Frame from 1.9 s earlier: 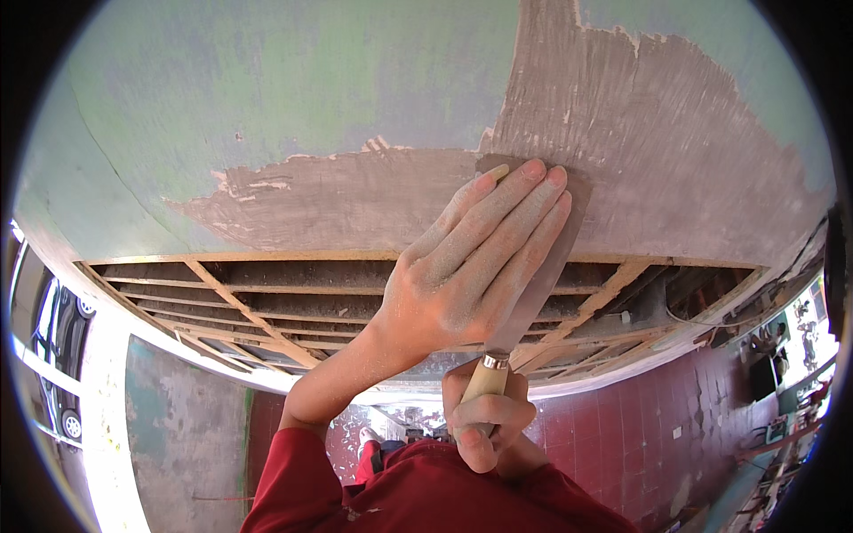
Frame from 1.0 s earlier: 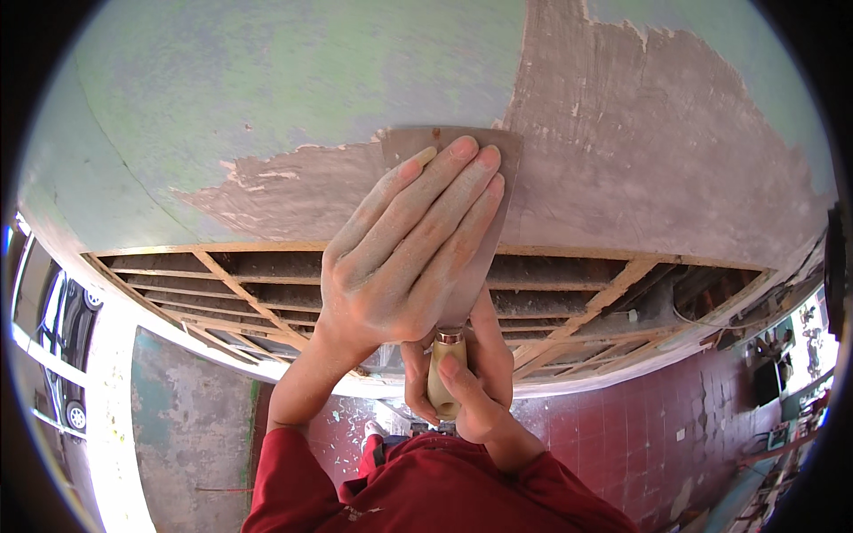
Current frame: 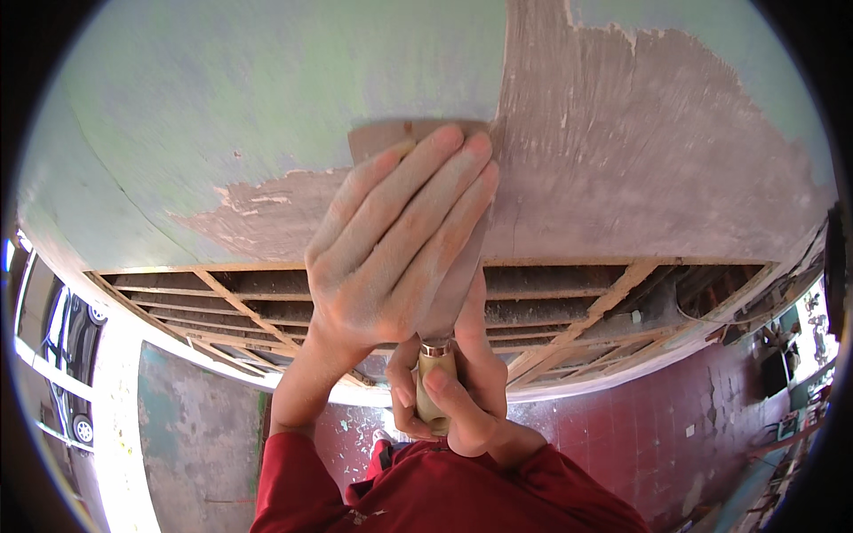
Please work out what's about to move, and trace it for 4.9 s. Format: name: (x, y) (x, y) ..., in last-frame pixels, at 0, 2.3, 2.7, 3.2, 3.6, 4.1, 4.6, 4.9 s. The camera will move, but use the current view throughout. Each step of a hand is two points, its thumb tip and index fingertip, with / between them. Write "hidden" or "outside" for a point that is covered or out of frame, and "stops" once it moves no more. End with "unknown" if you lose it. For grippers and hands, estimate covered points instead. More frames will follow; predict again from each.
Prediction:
metal paint scraper with wooden handle: (432, 278) (438, 283) (441, 274) (444, 285) (441, 272) (448, 287) (451, 248) (454, 247)
left hand: (451, 210)/(478, 176) (474, 218)/(482, 170) (484, 208)/(485, 160) (480, 183)/(488, 161) (467, 175)/(486, 157) (472, 190)/(486, 172) (480, 153)/(492, 127) (485, 146)/(493, 120)
right hand: (429, 369)/(458, 254) (450, 407)/(463, 291) (452, 404)/(469, 286) (450, 416)/(465, 290) (446, 397)/(466, 279) (458, 399)/(473, 289) (471, 385)/(467, 282) (463, 379)/(469, 279)

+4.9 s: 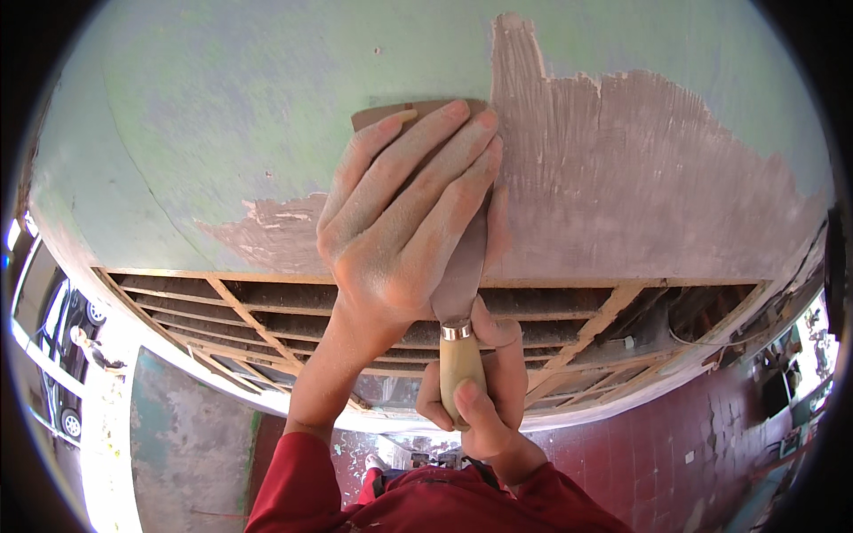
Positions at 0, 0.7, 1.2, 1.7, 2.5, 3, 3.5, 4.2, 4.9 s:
metal paint scraper with wooden handle: (449, 264) (453, 250) (454, 255) (421, 315) (494, 311) (493, 315) stops
left hand: (477, 179)/(483, 158) (477, 153)/(494, 131) (474, 156)/(493, 126) (405, 261)/(415, 231) (469, 248)/(515, 285) (469, 236)/(511, 285) (474, 229)/(519, 282) (475, 225)/(516, 281) (469, 250)/(514, 290)
right hand: (455, 382)/(462, 294) (471, 379)/(466, 280) (473, 375)/(465, 271) (457, 409)/(453, 334) (472, 400)/(500, 330) (462, 419)/(439, 423) (483, 455)/(437, 437) (470, 438)/(427, 429) (463, 436)/(428, 428)

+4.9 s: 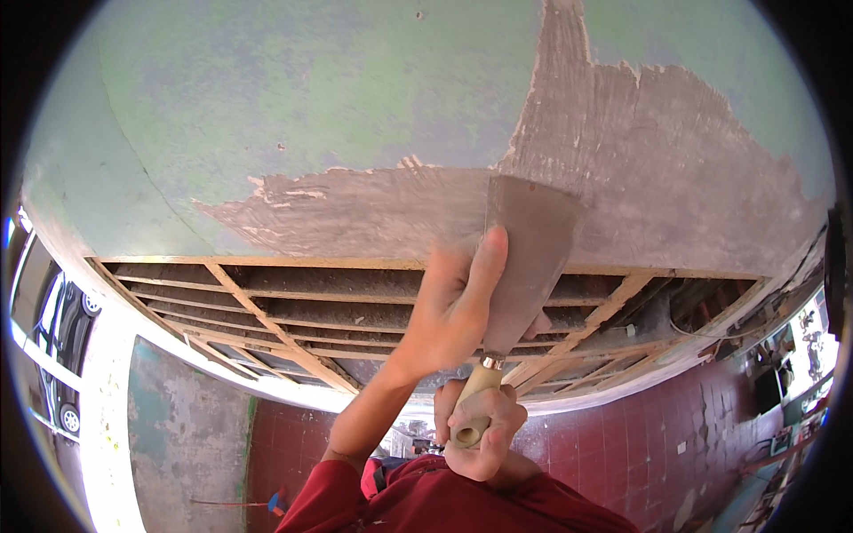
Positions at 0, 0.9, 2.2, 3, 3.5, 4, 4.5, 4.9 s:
metal paint scraper with wooden handle: (513, 304) (512, 300) (526, 303) (542, 286) (527, 295) (526, 292) (523, 295) (531, 294)
left hand: (493, 231)/(533, 273) (488, 229)/(504, 274) (506, 226)/(512, 271) (523, 210)/(526, 253) (508, 225)/(511, 269) (505, 217)/(513, 255) (505, 218)/(514, 259) (514, 211)/(519, 254)
right hand: (482, 424)/(444, 416) (479, 431)/(443, 414) (505, 437)/(455, 421) (511, 430)/(460, 413) (499, 440)/(451, 424) (492, 439)/(450, 420) (480, 446)/(450, 423) (503, 441)/(460, 422)

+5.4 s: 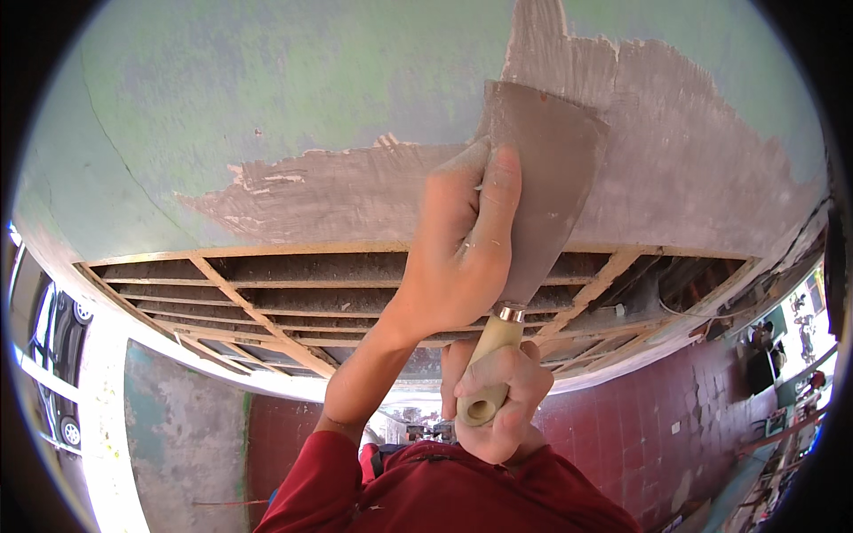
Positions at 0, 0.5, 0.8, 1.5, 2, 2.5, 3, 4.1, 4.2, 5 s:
metal paint scraper with wooden handle: (528, 243) (518, 261) (520, 236) (531, 247) (550, 207) (529, 246) (537, 214) (540, 214) (537, 245) (548, 180)
left hand: (506, 146)/(511, 206) (500, 165)/(504, 219) (501, 145)/(500, 202) (512, 148)/(504, 209) (520, 102)/(513, 166) (504, 143)/(501, 201) (508, 109)/(503, 173) (511, 97)/(505, 173) (516, 133)/(503, 200) (526, 67)/(533, 118)
right hand: (504, 412)/(448, 389) (505, 419)/(453, 392) (496, 403)/(449, 387) (516, 405)/(457, 389) (550, 381)/(470, 363) (535, 418)/(465, 386) (536, 401)/(464, 368) (544, 399)/(468, 368) (536, 412)/(469, 379) (555, 383)/(472, 349)

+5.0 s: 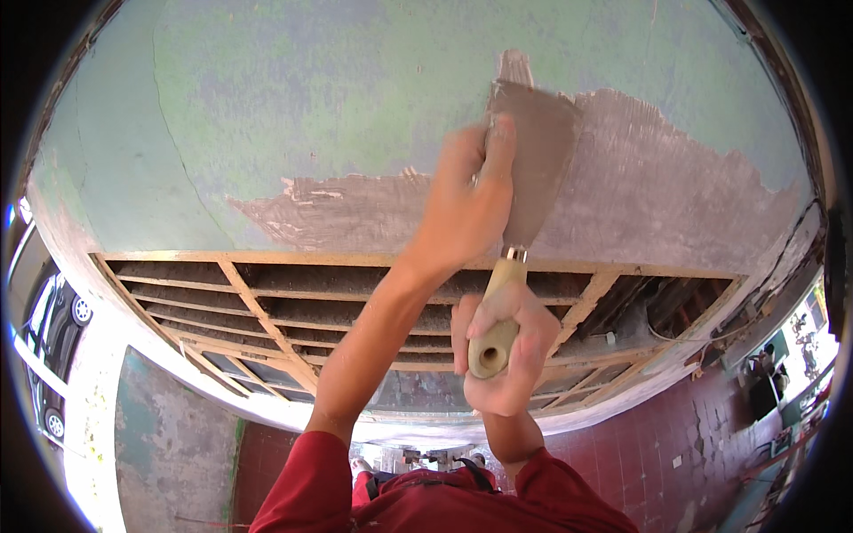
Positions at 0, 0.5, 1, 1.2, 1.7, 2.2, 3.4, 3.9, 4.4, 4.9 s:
metal paint scraper with wooden handle: (525, 200) (524, 201) (532, 201) (531, 190) (536, 172) (521, 212) (561, 247) (546, 211) (524, 286) (488, 296)
left hand: (511, 119)/(519, 158) (506, 115)/(506, 172) (508, 109)/(508, 162) (499, 99)/(508, 149) (502, 76)/(505, 134) (504, 130)/(496, 183) (471, 281)/(481, 267) (379, 417)/(385, 411) (403, 409)/(401, 394) (475, 297)/(494, 278)
right hand: (533, 341)/(470, 333) (540, 339)/(470, 331) (548, 335)/(477, 332) (549, 321)/(479, 316) (556, 304)/(480, 301) (529, 344)/(470, 329) (550, 315)/(570, 258) (542, 284)/(561, 226) (518, 343)/(503, 312) (480, 353)/(477, 314)

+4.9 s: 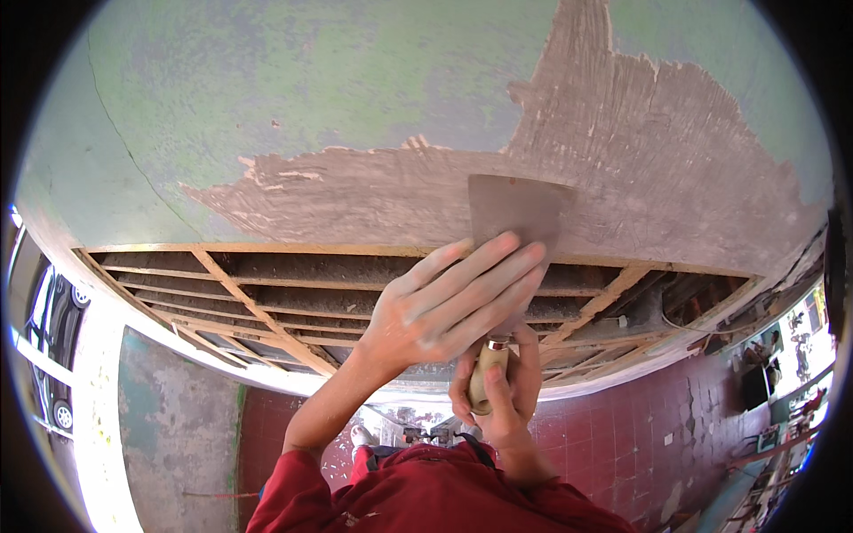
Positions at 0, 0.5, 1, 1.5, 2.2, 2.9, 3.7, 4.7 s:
metal paint scraper with wooden handle: (508, 293) (502, 288) (507, 295) (508, 293) (509, 298) (508, 298) (524, 287) (532, 281)
left hand: (491, 293)/(517, 273) (520, 246)/(540, 216) (525, 248)/(547, 219) (531, 247)/(553, 204) (532, 245)/(554, 207) (533, 250)/(557, 204) (540, 241)/(573, 189) (544, 230)/(578, 178)
right hand: (495, 363)/(493, 311) (485, 375)/(523, 291) (499, 423)/(451, 409) (511, 432)/(456, 414) (490, 429)/(457, 412) (469, 427)/(446, 411) (440, 417)/(449, 393) (436, 417)/(449, 410)

